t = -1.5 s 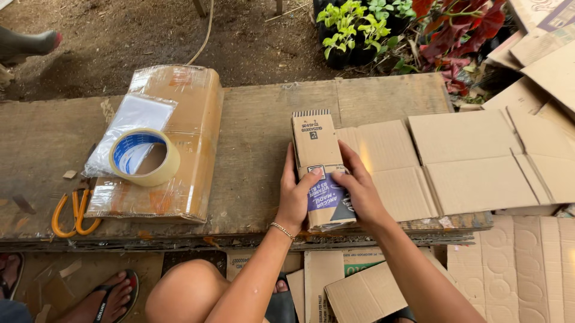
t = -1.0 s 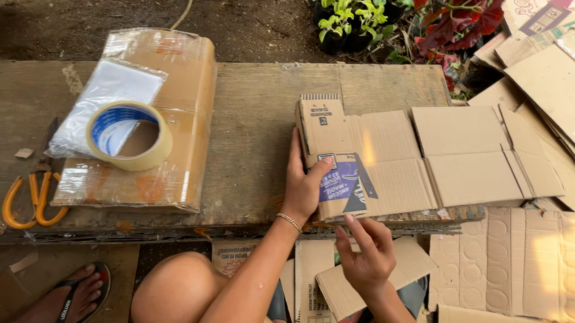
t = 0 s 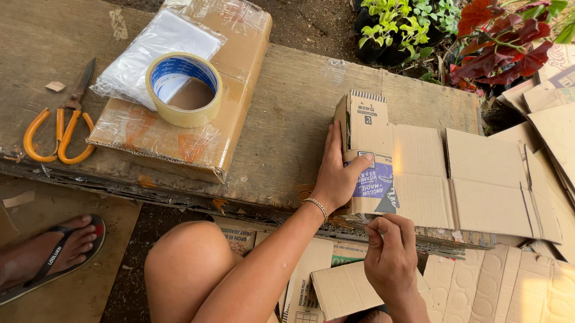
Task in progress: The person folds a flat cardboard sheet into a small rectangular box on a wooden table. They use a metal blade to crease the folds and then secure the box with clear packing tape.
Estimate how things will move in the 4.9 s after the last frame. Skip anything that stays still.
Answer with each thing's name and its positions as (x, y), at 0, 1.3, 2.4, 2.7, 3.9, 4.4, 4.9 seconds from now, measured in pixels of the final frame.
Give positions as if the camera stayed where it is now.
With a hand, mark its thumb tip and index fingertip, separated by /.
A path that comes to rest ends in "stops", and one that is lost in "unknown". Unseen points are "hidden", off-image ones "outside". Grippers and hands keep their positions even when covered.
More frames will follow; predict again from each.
folded cardboard sheet with purple print: (372, 156) (373, 158) (364, 160) (363, 158) (351, 155) stops
left hand: (370, 156)/(334, 122) (369, 156)/(334, 119) (361, 157)/(330, 119) (359, 156)/(331, 119) (341, 133)/(325, 112) (321, 131)/(320, 115) (343, 140)/(326, 113)
right hand: (371, 225)/(375, 223) (366, 227)/(375, 218) (360, 223)/(415, 196) (356, 217)/(393, 177) (360, 171)/(368, 139) (371, 157)/(367, 134) (369, 156)/(365, 139)

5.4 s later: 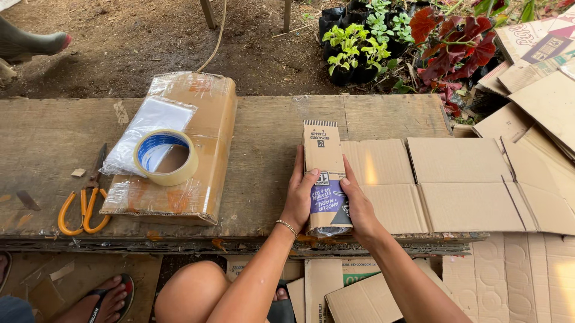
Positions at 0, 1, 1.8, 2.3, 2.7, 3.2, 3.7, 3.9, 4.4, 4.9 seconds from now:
metal cutter blade: hidden hidden (371, 206) (370, 174) (351, 150) (348, 152) (364, 229) (367, 250) (399, 229) (440, 201)
left hand: (315, 171)/(303, 148) (308, 154)/(316, 132) (328, 167)/(305, 136) (320, 160)/(304, 134) (319, 164)/(303, 139) (322, 163)/(306, 136) (323, 162)/(307, 135) (323, 162)/(307, 136) (322, 156)/(286, 132) (317, 152)/(306, 140)
right hand: (344, 179)/(341, 156) (342, 180)/(341, 159) (372, 217)/(381, 213) (357, 186)/(360, 182) (335, 161)/(335, 147) (338, 160)/(335, 155) (355, 230)/(343, 219) (361, 255)/(356, 252) (418, 188)/(427, 169) (339, 162)/(345, 186)

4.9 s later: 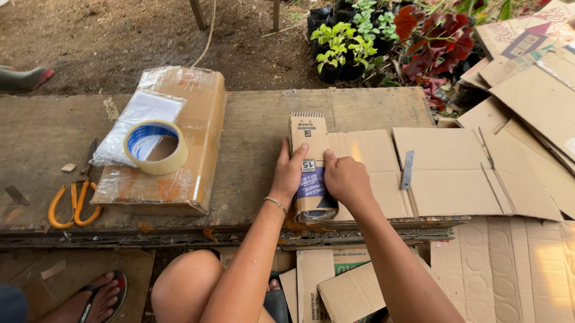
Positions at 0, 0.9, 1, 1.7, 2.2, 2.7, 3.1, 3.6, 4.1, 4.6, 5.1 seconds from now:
folded cardboard sheet with purple print: (313, 165) (330, 165) (333, 165) (345, 169) (323, 167) (331, 170) stops
metal cutter blade: (407, 170) (407, 170) (407, 170) (407, 170) (407, 170) (401, 154) (403, 159) (370, 136) (358, 137) (373, 199) (384, 229)
left hand: (304, 141)/(295, 131) (317, 163)/(321, 152) (324, 163)/(323, 150) (351, 168)/(327, 143) (330, 176)/(337, 143) (334, 179)/(345, 163) (336, 180)/(344, 165) (331, 181)/(343, 164) (331, 181)/(343, 164) (335, 179)/(343, 166) (338, 177)/(347, 156)
right hand: (327, 151)/(333, 175) (357, 159)/(348, 172) (360, 162)/(367, 162) (371, 165)/(359, 153) (337, 169)/(335, 154) (374, 178)/(393, 172) (388, 181)/(392, 182) (339, 160)/(341, 145) (333, 159)/(333, 141) (365, 217)/(352, 204) (394, 238)/(387, 233)

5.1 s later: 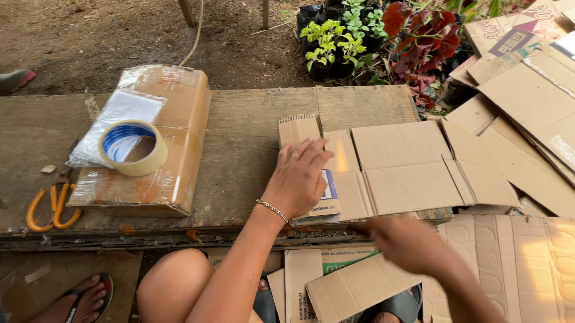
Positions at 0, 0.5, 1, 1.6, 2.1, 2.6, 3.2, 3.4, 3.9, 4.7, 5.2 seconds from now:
folded cardboard sheet with purple print: (311, 167) (310, 165) (296, 164) (312, 164) (323, 165) (329, 164) (329, 165) (328, 167) (304, 174) stops
metal cutter blade: (359, 229) (388, 170) (388, 170) (388, 170) (388, 170) (388, 170) (388, 170) (388, 170) (388, 170) (384, 191) (328, 146)
left hand: (321, 176)/(330, 154) (318, 168)/(279, 149) (272, 154)/(276, 144) (299, 167)/(310, 166) (328, 184)/(318, 158) (344, 185)/(310, 153) (335, 173)/(324, 164) (335, 172)/(325, 166) (311, 173)/(302, 168) (302, 173)/(293, 148) (308, 174)/(299, 145)
right hand: (376, 237)/(370, 232) (340, 160)/(342, 163) (313, 150)/(318, 172) (338, 155)/(339, 160) (352, 160)/(367, 160) (361, 154)/(354, 156) (348, 157)/(347, 160) (346, 158)/(347, 161) (349, 179)/(354, 167) (374, 210)/(368, 201) (318, 160)/(318, 148)

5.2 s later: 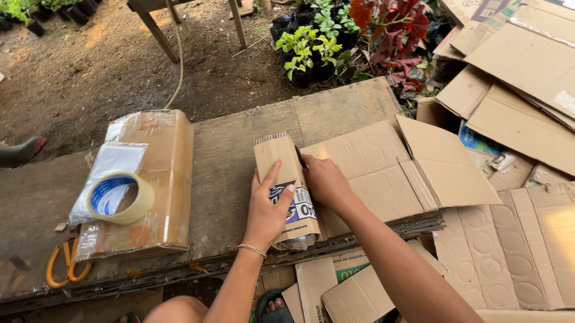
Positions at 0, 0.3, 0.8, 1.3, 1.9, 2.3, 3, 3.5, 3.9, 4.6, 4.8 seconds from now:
folded cardboard sheet with purple print: (287, 188) (289, 188) (290, 187) (291, 185) (292, 187) (291, 186) (243, 193) (246, 191) (256, 184) (277, 184) (280, 182)
metal cutter blade: (301, 159) (291, 159) (286, 163) (297, 238) (338, 226) (367, 150) (355, 141) (347, 154) stops
left hand: (293, 187)/(279, 160) (295, 186)/(282, 159) (298, 185)/(283, 158) (299, 183)/(253, 164) (296, 185)/(268, 179) (294, 185)/(271, 178) (246, 190)/(242, 183) (251, 188)/(241, 180) (221, 171)/(242, 176) (263, 192)/(252, 170) (272, 196)/(257, 174)
right hand: (306, 169)/(304, 157) (305, 164)/(303, 156) (308, 163)/(305, 161) (339, 234)/(328, 223) (388, 219)/(377, 210) (398, 156)/(400, 152) (384, 143)/(386, 140) (268, 189)/(275, 202) (250, 202)/(271, 199) (297, 190)/(304, 186) (305, 189)/(307, 191)

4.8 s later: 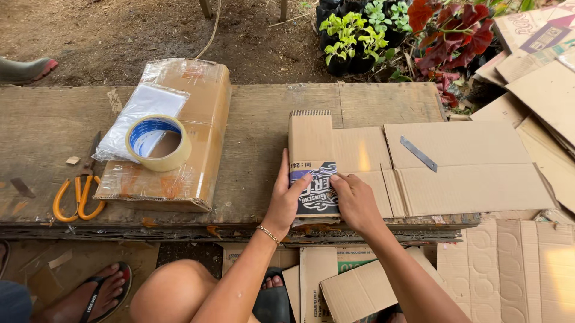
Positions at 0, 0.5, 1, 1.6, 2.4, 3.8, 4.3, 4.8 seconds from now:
metal cutter blade: (419, 153) (419, 153) (419, 153) (419, 153) (419, 153) (419, 153) (419, 153) (373, 194)
left hand: (308, 178)/(291, 151) (309, 181)/(292, 151) (269, 163)/(283, 143) (301, 165)/(285, 142) (303, 167)/(293, 140) (307, 164)/(290, 134) (318, 161)/(305, 140) (317, 163)/(303, 140)
right hand: (338, 177)/(335, 180) (327, 180)/(334, 145) (344, 162)/(332, 140) (344, 154)/(336, 139) (358, 170)/(357, 149) (325, 164)/(328, 140) (330, 160)/(326, 143) (365, 237)/(381, 193)

